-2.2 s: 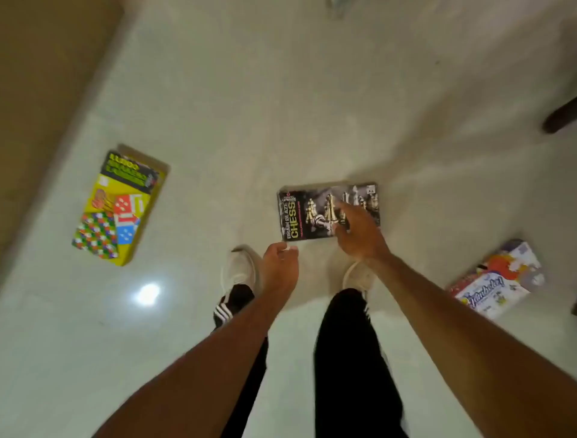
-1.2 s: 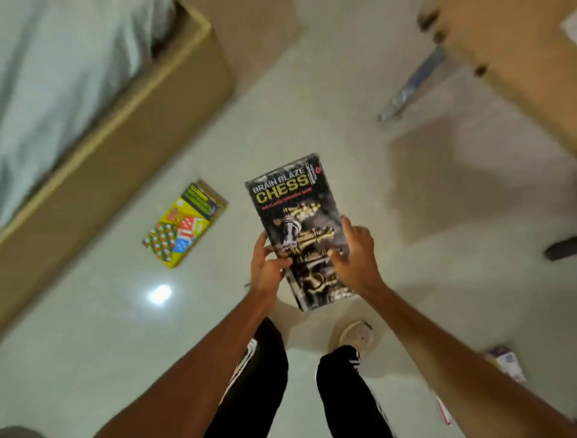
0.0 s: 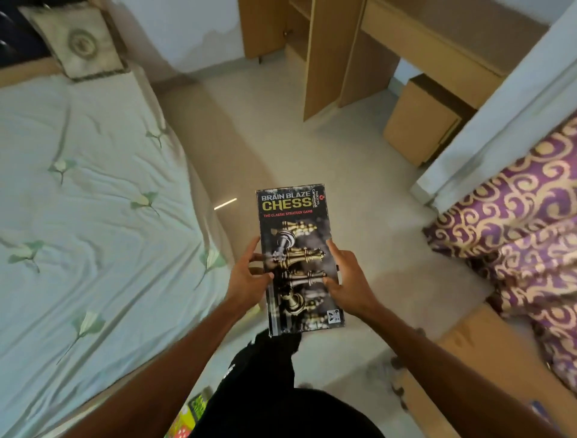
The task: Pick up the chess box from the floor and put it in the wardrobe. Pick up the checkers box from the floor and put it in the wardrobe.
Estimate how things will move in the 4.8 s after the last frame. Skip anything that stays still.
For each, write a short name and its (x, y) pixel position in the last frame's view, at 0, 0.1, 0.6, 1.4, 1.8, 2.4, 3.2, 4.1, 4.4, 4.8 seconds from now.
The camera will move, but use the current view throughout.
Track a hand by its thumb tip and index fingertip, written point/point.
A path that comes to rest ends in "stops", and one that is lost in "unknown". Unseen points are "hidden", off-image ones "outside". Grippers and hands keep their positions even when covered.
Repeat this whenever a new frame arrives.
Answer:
black chess box: (299, 259) (293, 211) (271, 71) outside outside outside outside outside hidden hidden
left hand: (272, 276)/(259, 236) (269, 230)/(258, 192) (257, 87)/(243, 60) outside outside outside outside outside outside outside
right hand: (323, 275)/(329, 238) (317, 230)/(317, 197) (291, 93)/(288, 69) outside outside outside outside outside outside outside

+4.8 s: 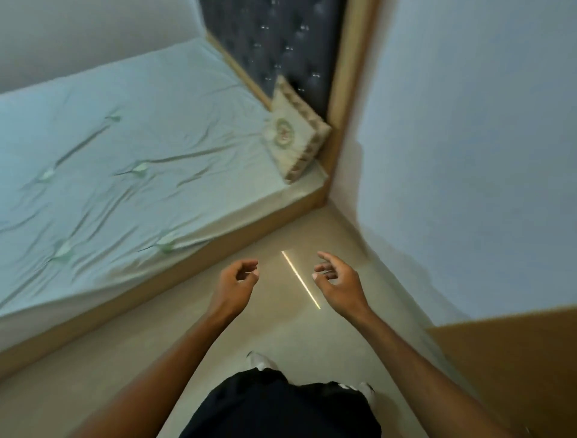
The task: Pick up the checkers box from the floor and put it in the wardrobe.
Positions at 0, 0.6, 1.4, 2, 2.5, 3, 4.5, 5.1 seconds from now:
left hand: (257, 273)/(259, 264) outside outside outside outside outside outside outside
right hand: (315, 274)/(318, 254) (21, 260)/(10, 246) outside outside outside outside outside outside

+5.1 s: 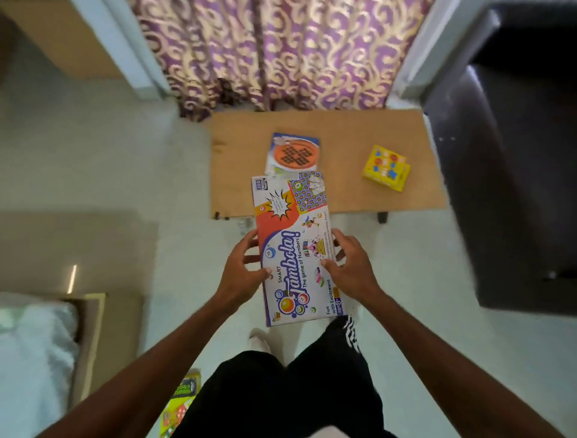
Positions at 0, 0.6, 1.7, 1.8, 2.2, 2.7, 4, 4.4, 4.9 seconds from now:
white Tambola game box: (297, 247) (55, 171) outside outside outside outside outside outside outside
left hand: (275, 267)/(262, 233) (29, 193)/outside outside outside outside outside outside outside outside
right hand: (323, 258)/(332, 229) (86, 166)/(74, 141) outside outside outside outside outside outside outside

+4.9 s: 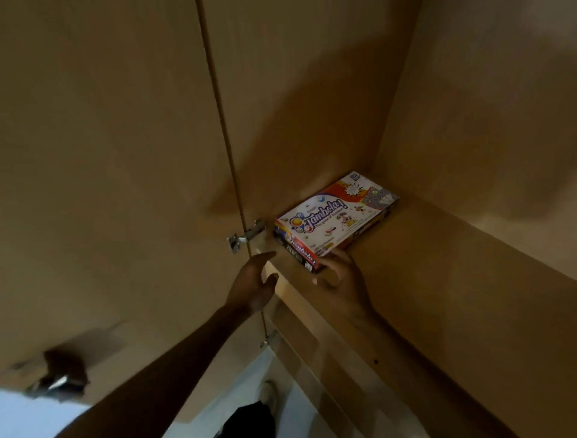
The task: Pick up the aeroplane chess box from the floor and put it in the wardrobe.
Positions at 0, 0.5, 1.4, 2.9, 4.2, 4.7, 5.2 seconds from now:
left hand: (274, 275)/(273, 251) outside unknown
right hand: (314, 280)/(316, 263) outside/(193, 412) unknown

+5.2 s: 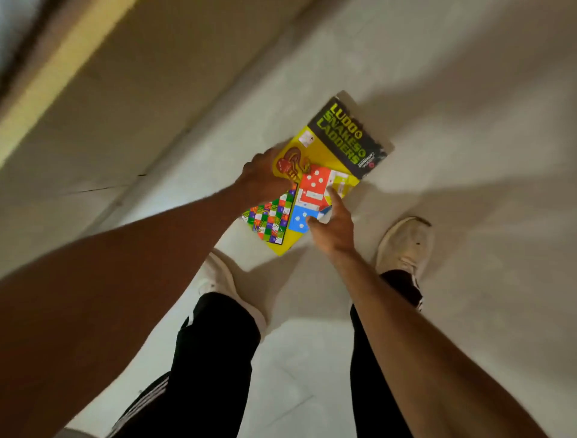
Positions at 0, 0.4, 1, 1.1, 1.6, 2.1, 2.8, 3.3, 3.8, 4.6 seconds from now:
yellow Ludo and Snakes & Ladders box: (311, 174) (366, 156) hidden hidden hidden hidden hidden hidden hidden hidden
left hand: (292, 185)/(283, 155) (332, 182)/(308, 137) unknown
right hand: (304, 221)/(324, 193) (365, 232)/(399, 167) unknown

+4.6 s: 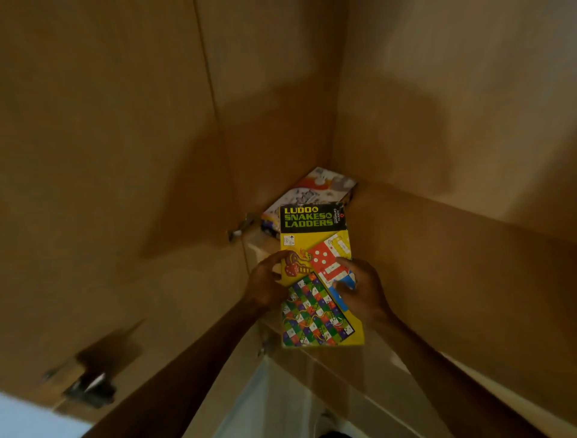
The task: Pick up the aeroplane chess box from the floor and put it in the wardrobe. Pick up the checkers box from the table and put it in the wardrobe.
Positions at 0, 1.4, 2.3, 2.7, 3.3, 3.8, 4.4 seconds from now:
yellow Ludo and Snakes & Ladders box: (318, 272) (332, 164) (280, 251) hidden hidden hidden hidden
left hand: (298, 291)/(293, 257) (283, 221)/(283, 201) outside unknown
right hand: (333, 283)/(336, 260) (309, 219)/(310, 213) outside unknown

